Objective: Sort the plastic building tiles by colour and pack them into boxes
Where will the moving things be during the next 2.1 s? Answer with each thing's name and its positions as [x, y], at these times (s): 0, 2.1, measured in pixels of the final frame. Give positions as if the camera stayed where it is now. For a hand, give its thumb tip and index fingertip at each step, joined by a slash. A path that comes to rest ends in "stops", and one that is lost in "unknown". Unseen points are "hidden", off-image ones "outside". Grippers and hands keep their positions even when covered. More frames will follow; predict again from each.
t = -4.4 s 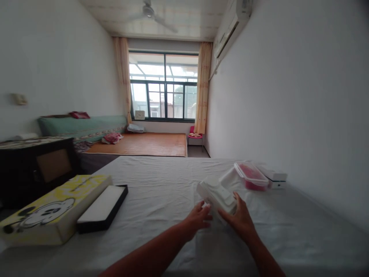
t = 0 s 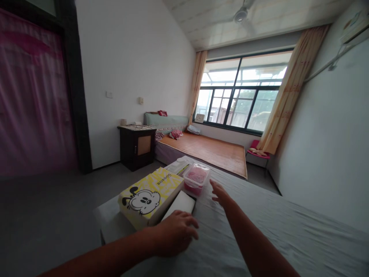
left hand: [190, 243]/[199, 244] [228, 229]/[221, 216]
right hand: [211, 180]/[208, 182] [247, 217]/[239, 214]

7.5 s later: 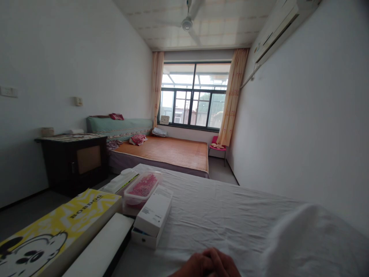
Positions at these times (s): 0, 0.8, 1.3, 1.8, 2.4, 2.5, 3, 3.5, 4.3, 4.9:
white phone box base: [148, 233] [148, 233] [148, 233] [148, 233] [148, 233] [148, 233] [148, 233] [148, 233] [156, 224] [158, 216]
white phone box lid: [155, 211] [155, 211] [155, 211] [155, 211] [155, 211] [155, 211] [152, 215] [154, 214] [205, 245] [208, 247]
left hand: outside outside outside outside outside outside outside outside [167, 245]/[154, 215] [151, 244]/[156, 204]

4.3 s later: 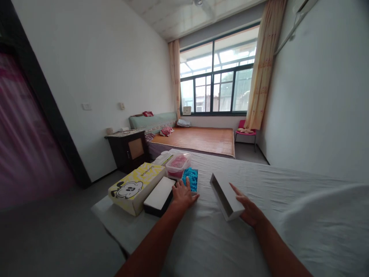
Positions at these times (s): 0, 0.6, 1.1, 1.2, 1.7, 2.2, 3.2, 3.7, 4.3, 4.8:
white phone box base: [190, 183] [190, 178] [189, 168] [190, 167] [188, 158] [228, 190] [236, 203] [235, 201] [220, 174] [208, 164]
white phone box lid: [226, 196] [228, 196] [228, 196] [229, 196] [228, 193] [262, 185] [237, 191] [238, 189] [221, 167] [208, 158]
bunch of blue building tiles: [190, 179] [190, 175] [198, 182] [200, 186] [199, 192] stops
left hand: [199, 195]/[188, 178] [188, 192]/[188, 169] [191, 182]/[197, 177] [192, 181]/[199, 177] [187, 172]/[197, 165] [232, 207]/[220, 184] [221, 211]/[228, 199] [222, 211]/[226, 195] [229, 211]/[234, 202] [232, 220]/[228, 218]
right hand: [238, 196]/[229, 184] [239, 197]/[231, 185] [239, 197]/[229, 184] [239, 197]/[229, 184] [239, 195]/[231, 183] [277, 190]/[266, 181] [232, 189]/[233, 180] [243, 207]/[238, 189] [224, 176]/[221, 165] [201, 165]/[201, 155]

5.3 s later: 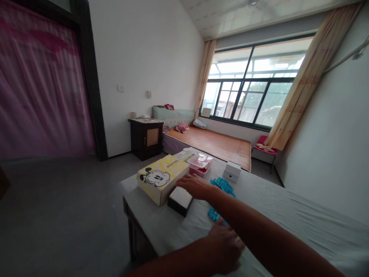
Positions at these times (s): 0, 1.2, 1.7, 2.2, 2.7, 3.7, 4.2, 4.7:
shallow black box: [181, 202] [207, 186] [225, 174] [248, 205] [260, 230] [249, 178] stops
flat white box insert: [182, 195] [280, 220] [282, 220] [292, 221] [273, 200] [251, 177] [248, 177] [248, 177]
right hand: [186, 189]/[174, 187] [292, 226]/[292, 231] [296, 227]/[294, 230] [316, 229]/[310, 223] unknown

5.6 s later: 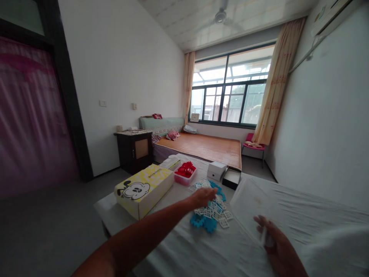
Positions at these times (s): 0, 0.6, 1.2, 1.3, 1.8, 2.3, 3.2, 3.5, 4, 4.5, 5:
clear plastic tub: [185, 176] [188, 174] [192, 171] [194, 172] [203, 171] [204, 168] [245, 234] [242, 236] [249, 242] [253, 240] [254, 238]
clear plastic tub lid: [252, 209] [254, 208] [257, 211] [257, 212] [261, 211] [261, 211] [269, 220] [247, 224] [250, 229] [255, 227] [254, 224]
bunch of red building tiles: [186, 170] [190, 177] [196, 184] [197, 186] [196, 198] [192, 199] stops
right hand: [264, 220]/[259, 217] [266, 219]/[263, 215] [267, 218]/[263, 215] [268, 218]/[264, 215] [272, 218]/[266, 215] [272, 218]/[267, 216] [284, 220]/[281, 209] [269, 231]/[259, 221] [290, 228]/[283, 219] unknown

